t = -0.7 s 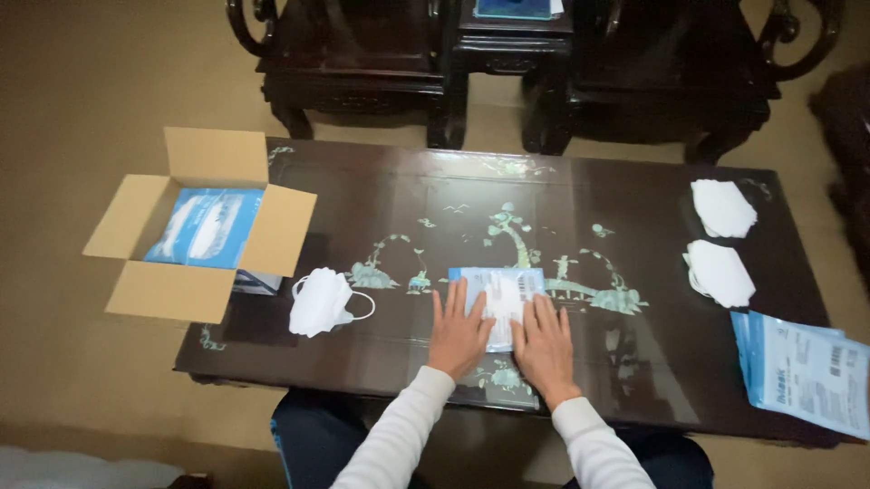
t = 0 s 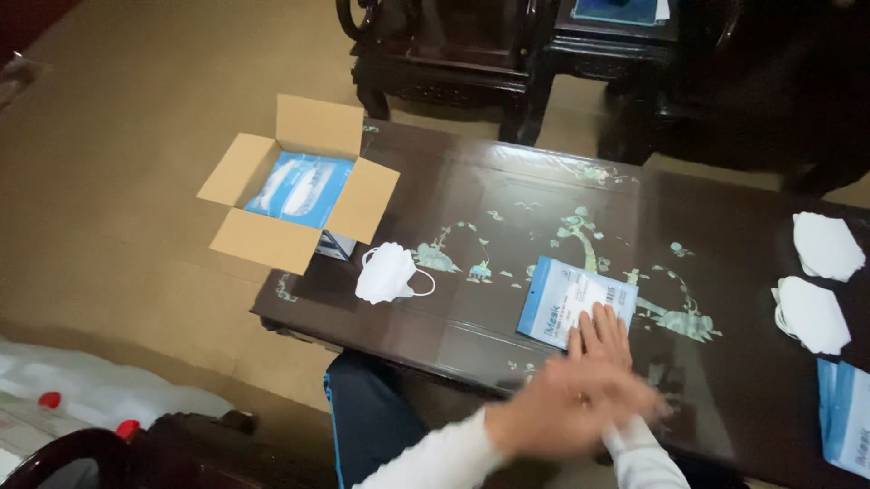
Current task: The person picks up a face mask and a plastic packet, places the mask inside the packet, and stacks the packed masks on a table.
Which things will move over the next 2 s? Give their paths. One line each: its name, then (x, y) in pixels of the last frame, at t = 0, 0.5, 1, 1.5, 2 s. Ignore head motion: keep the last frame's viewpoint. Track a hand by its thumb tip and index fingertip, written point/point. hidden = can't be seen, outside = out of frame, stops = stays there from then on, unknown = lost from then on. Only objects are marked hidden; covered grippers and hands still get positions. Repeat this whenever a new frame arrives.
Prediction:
right hand: (573, 333)/(581, 314) (576, 334)/(588, 321) (587, 334)/(590, 325) stops

